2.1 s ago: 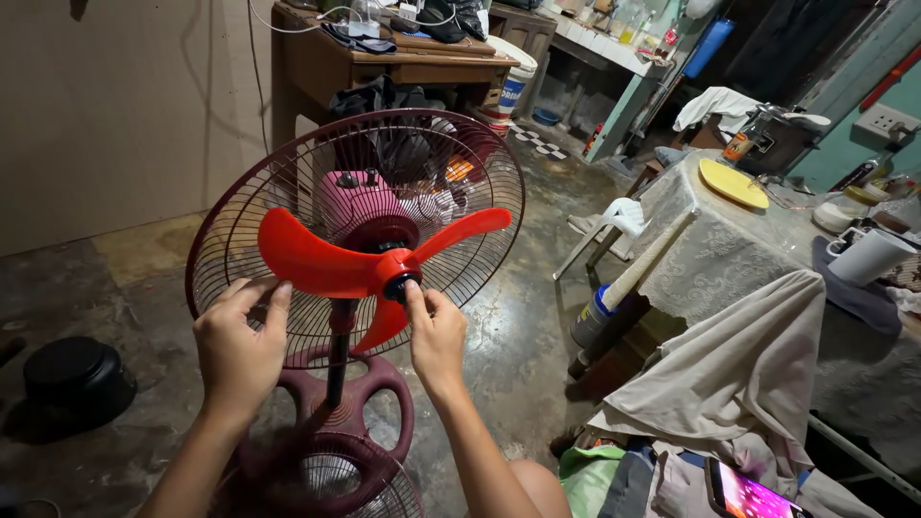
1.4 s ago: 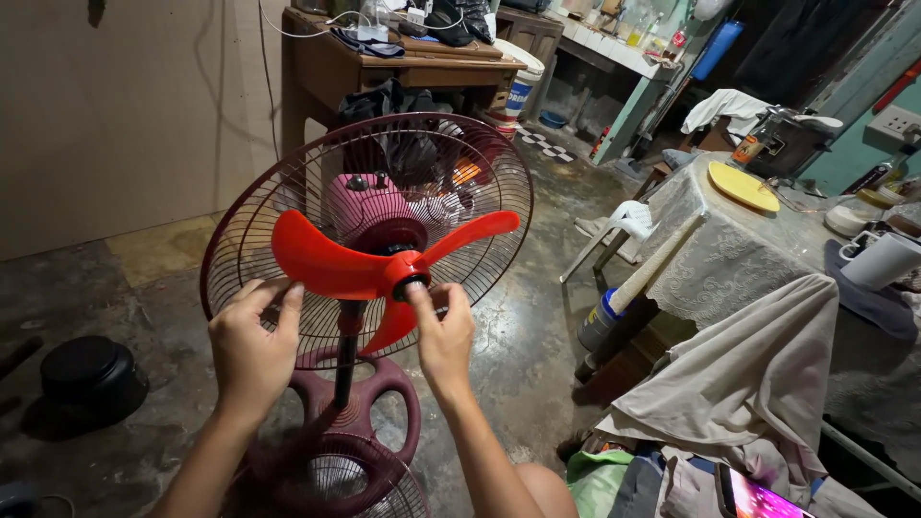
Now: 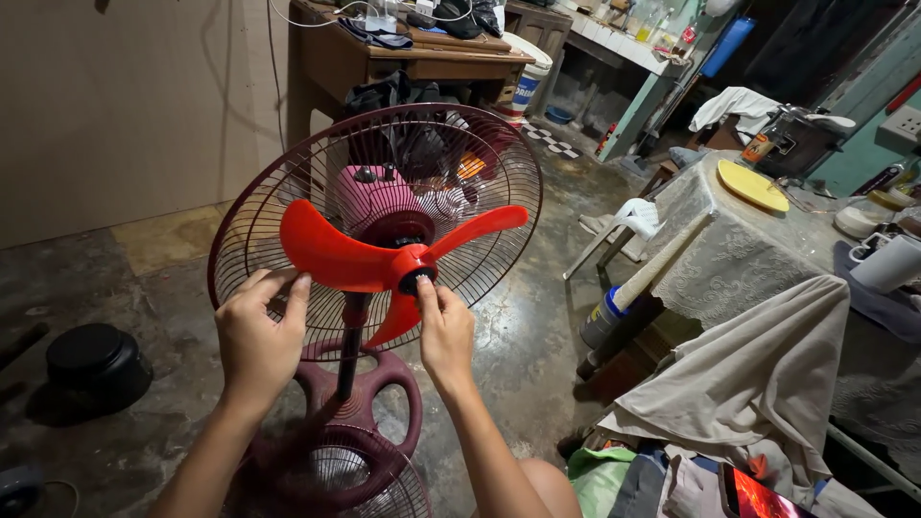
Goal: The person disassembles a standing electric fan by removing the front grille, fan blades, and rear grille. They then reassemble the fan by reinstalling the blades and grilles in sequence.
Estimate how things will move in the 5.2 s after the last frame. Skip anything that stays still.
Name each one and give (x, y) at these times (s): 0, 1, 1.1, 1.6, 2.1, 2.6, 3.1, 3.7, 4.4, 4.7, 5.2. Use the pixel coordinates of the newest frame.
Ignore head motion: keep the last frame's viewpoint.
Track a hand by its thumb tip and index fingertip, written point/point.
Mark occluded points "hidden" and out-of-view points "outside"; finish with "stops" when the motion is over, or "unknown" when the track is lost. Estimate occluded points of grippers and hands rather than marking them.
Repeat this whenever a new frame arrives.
black blade lock knob: (417, 281) (415, 280) (416, 278) (414, 280) (417, 284) (419, 280) (418, 277) (417, 279) (442, 279) stops
maroon front grille with red badge: (334, 488) (334, 488) (334, 488) (334, 488) (334, 488) (334, 488) (334, 488) (334, 488) (334, 488) (334, 488) outside
maroon standing fan with rear grille: (384, 233) (381, 233) (381, 231) (379, 231) (381, 233) (383, 228) (383, 224) (380, 226) (406, 220) (415, 226) (415, 226)
left hand: (305, 280)/(300, 271) (303, 279)/(298, 269) (303, 279)/(298, 268) (301, 280)/(298, 270) (306, 277)/(301, 267) (307, 277)/(304, 268) (304, 278)/(299, 271) (310, 278)/(305, 269) (312, 285)/(313, 290) (334, 354)/(328, 354) (297, 469)/(293, 445)
right hand: (421, 281)/(421, 308) (418, 276)/(407, 304) (416, 280)/(411, 304) (403, 290)/(422, 301) (404, 293)/(426, 300) (405, 287)/(429, 290) (418, 275)/(415, 307) (407, 291)/(428, 284) (273, 480)/(281, 474) (288, 515)/(292, 504) (357, 482)/(345, 467)

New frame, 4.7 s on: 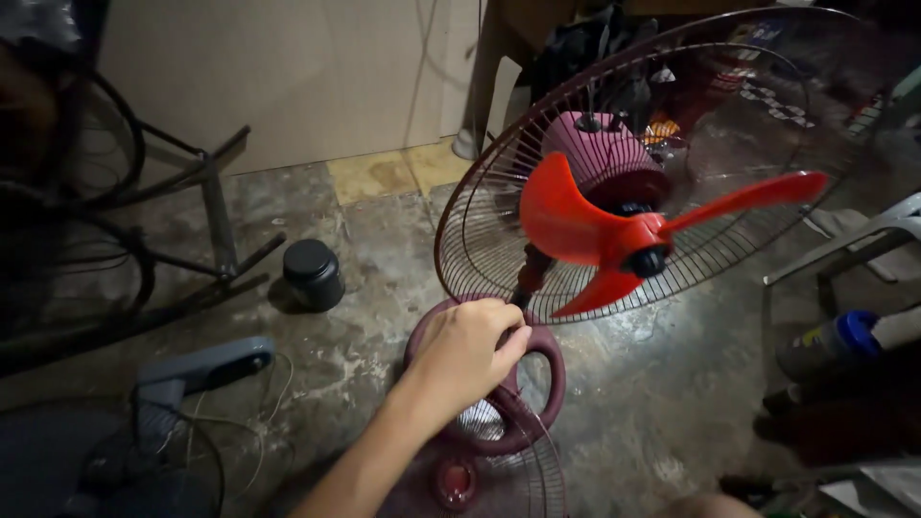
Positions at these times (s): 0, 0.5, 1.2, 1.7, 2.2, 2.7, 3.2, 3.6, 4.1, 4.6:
maroon front grille with red badge: (455, 479) (475, 513) outside outside (798, 509) (723, 316) (702, 276) (696, 270) (688, 275) (672, 268)
left hand: (525, 329)/(515, 327) (482, 436)/(477, 409) (375, 408)/(401, 368) (715, 332)/(635, 387) (499, 274)/(461, 324) (469, 199)/(454, 258) (473, 202)/(483, 208) (481, 208)/(470, 206) (479, 216)/(470, 216) (465, 212)/(448, 200)
right hand: (432, 452)/(435, 444) (506, 452)/(495, 433) outside outside (906, 270)/(850, 261) (848, 292)/(787, 284) (792, 268)/(779, 274) (782, 269)/(769, 274) (776, 269)/(762, 270) (759, 269)/(757, 262)

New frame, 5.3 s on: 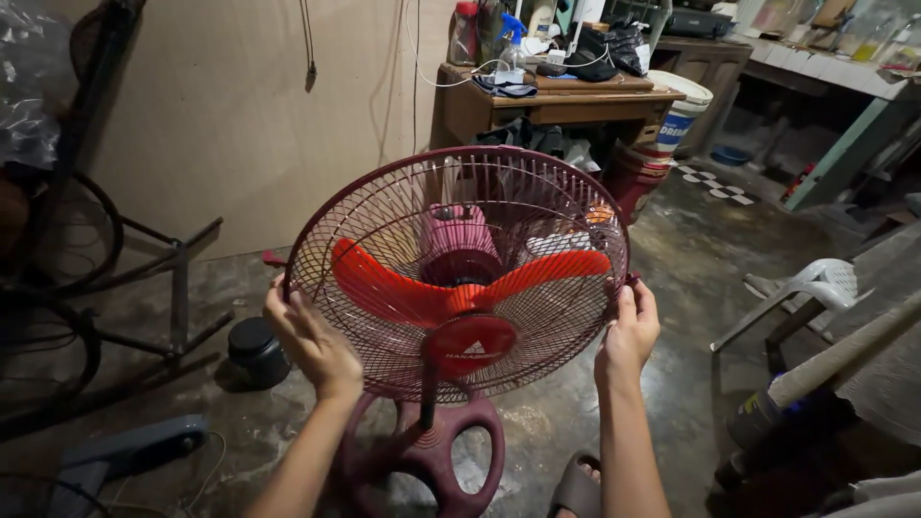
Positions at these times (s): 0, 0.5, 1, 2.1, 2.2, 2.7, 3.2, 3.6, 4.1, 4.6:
maroon front grille with red badge: (463, 302) (456, 294) (455, 296) (477, 299) (480, 302) (478, 301) (466, 296) (461, 298) (437, 288) (431, 281)
left hand: (291, 295)/(286, 278) (287, 296)/(275, 282) (282, 290)/(276, 278) (275, 269)/(283, 264) (270, 269)/(287, 267) (276, 269)/(288, 266) (322, 263)/(276, 240) (300, 280)/(267, 253) (365, 361)/(385, 349) (369, 357)/(386, 344)
right hand: (628, 288)/(628, 274) (622, 280)/(626, 268) (623, 296)/(622, 285) (524, 371)/(510, 351) (523, 371)/(509, 351) (524, 378)/(513, 357) (535, 385)/(529, 370) (570, 375)/(555, 371) (616, 212)/(604, 226) (614, 206)/(606, 223)

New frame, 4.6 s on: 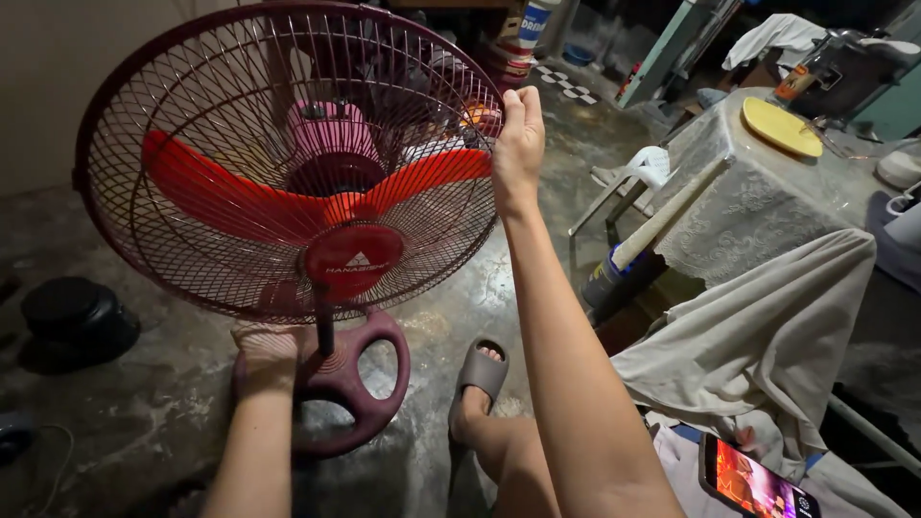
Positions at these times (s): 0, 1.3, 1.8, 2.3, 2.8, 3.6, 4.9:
left hand: (253, 294)/(272, 276) (148, 228)/(151, 204) (130, 220)/(140, 208) (139, 228)/(159, 203) (132, 228)/(149, 199) (103, 210)/(136, 182) (67, 78)/(91, 138)
right hand: (514, 91)/(506, 112) (504, 240)/(481, 229) (499, 247)/(464, 246) (471, 261)/(427, 273) (448, 269)/(412, 268) (472, 246)/(450, 238) (535, 134)/(506, 139)

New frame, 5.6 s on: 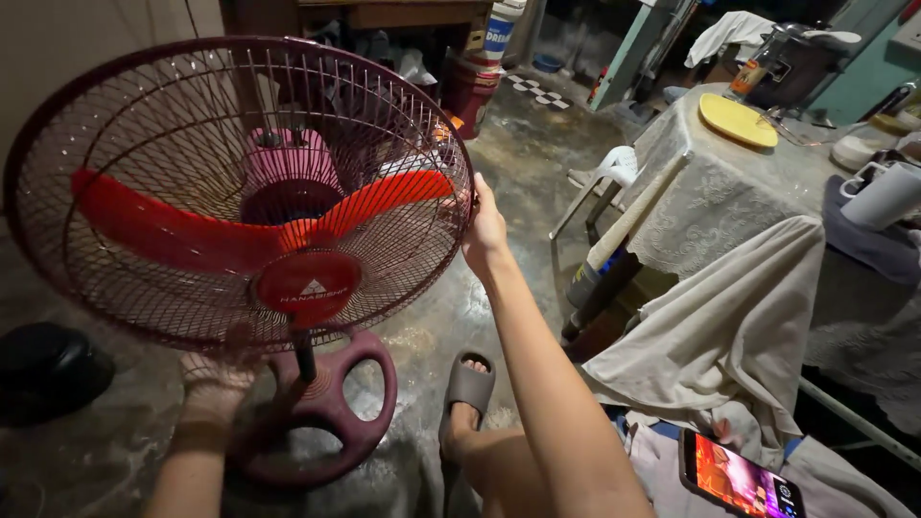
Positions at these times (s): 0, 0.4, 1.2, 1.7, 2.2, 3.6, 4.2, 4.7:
maroon front grille with red badge: (266, 219) (274, 198) (271, 202) (276, 212) (264, 216) outside (289, 495) (294, 504)
maroon standing fan with rear grille: (291, 203) (302, 189) (298, 189) (299, 187) (292, 183) stops
left hand: (213, 310)/(237, 325) (197, 284)/(220, 294) (117, 307)/(164, 283) (117, 305)/(147, 330) (92, 317)/(144, 280) (32, 502)/(50, 489) (176, 483)/(173, 490) (183, 497)/(187, 488)
right hand: (480, 172)/(457, 184) (487, 172)/(460, 178) (495, 177)/(473, 186) (494, 181)/(459, 182) (497, 174)/(467, 181) (397, 428)/(388, 428) (402, 441)/(394, 449) (405, 451)/(392, 454)

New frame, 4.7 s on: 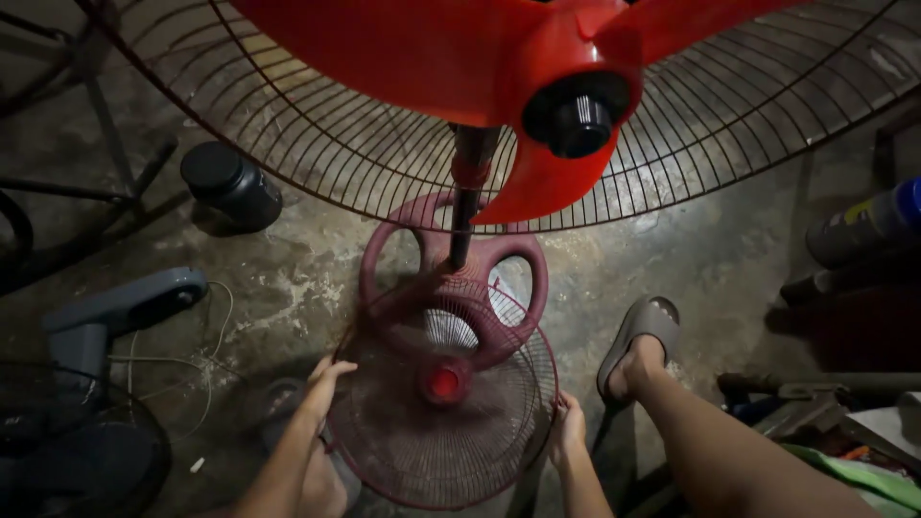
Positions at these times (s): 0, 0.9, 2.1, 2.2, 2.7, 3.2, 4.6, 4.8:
black blade lock knob: (576, 118) (576, 118) (593, 85) (593, 92) (571, 110) (563, 115) (569, 107) (573, 105)
maroon front grille with red badge: (443, 396) (403, 461) stops
red three-blade fan propeller: (571, 58) (571, 58) (575, 39) (577, 41) (563, 58) (552, 71) (554, 57) (554, 56)
maroon standing fan with rear grille: (532, 94) (532, 94) (532, 94) (532, 94) (537, 1) (520, 15) (524, 8) (524, 4)
left hand: (350, 360)/(353, 349) (336, 198)/(316, 181) outside outside outside outside outside outside
right hand: (566, 386)/(548, 382) (646, 92)/(611, 144) (546, 81)/(575, 121) (546, 88)/(585, 127) (519, 114)/(596, 145) (583, 90)/(557, 186) (614, 88)/(591, 166) (550, 121)/(616, 134)

